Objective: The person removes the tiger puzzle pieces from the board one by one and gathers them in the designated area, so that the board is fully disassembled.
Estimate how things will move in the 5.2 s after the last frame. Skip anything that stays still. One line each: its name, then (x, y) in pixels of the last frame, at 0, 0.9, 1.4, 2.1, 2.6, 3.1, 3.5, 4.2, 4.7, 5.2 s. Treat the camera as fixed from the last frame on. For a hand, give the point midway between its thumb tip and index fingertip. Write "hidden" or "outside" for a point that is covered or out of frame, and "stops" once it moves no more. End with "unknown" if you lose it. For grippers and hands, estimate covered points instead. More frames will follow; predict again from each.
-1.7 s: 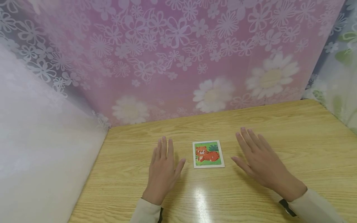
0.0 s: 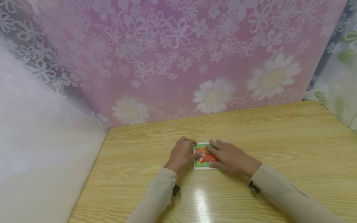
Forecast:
green corner puzzle piece with tiger ear: (200, 149) (200, 149) (200, 149) (200, 149) (200, 149) (200, 149) (200, 148) (199, 147) (190, 152) (198, 170)
left hand: (203, 149) (202, 149) (202, 149) (202, 148) (202, 149) (202, 148) (202, 148) (201, 146) (200, 154) (200, 170)

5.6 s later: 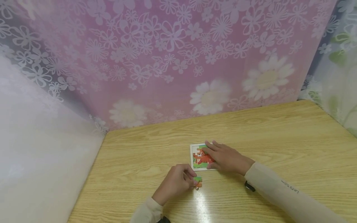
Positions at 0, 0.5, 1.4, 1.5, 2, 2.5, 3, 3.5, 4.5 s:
puzzle piece with tiger face: (197, 157) (197, 157) (197, 157) (197, 157) (197, 157) (197, 157) (196, 156) (190, 154) (197, 191)
left hand: (198, 180) (200, 181) (196, 161) (197, 157) (199, 155) (199, 156) (199, 154) (198, 153) (198, 187)

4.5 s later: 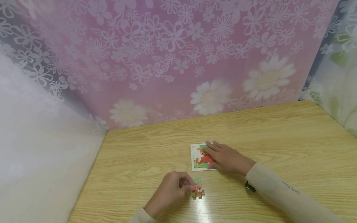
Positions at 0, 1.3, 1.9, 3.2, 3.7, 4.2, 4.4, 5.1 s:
green corner puzzle piece with tiger paws: (197, 165) (197, 165) (197, 165) (198, 165) (196, 163) (189, 182) (191, 195) (197, 206)
left hand: (198, 187) (200, 188) (201, 157) (201, 160) (200, 156) (193, 176) (193, 187) (200, 199)

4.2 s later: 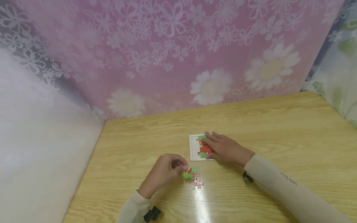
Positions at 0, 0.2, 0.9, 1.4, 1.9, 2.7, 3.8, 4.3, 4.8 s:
green corner puzzle piece with tiger paws: (187, 173) (189, 186) (196, 196) stops
left hand: (191, 168) (192, 179) (199, 190) (201, 191) (201, 191) (204, 148) (206, 138) (205, 138) (203, 137)

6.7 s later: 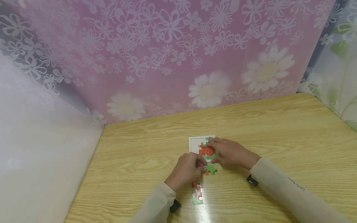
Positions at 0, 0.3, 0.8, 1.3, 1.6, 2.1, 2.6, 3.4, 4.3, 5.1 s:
left hand: (209, 169) (211, 169) (206, 153) (204, 148) (205, 148) (206, 148) (206, 149) (206, 146) stops

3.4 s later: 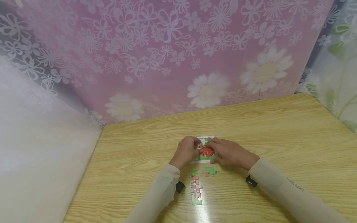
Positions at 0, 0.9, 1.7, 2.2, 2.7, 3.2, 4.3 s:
orange puzzle piece with tiger body: (203, 149) (201, 146) (201, 146) (202, 147) (200, 150) (199, 150) (210, 186)
left hand: (205, 147) (205, 146) (205, 146) (205, 146) (205, 151) (204, 151) (213, 181)

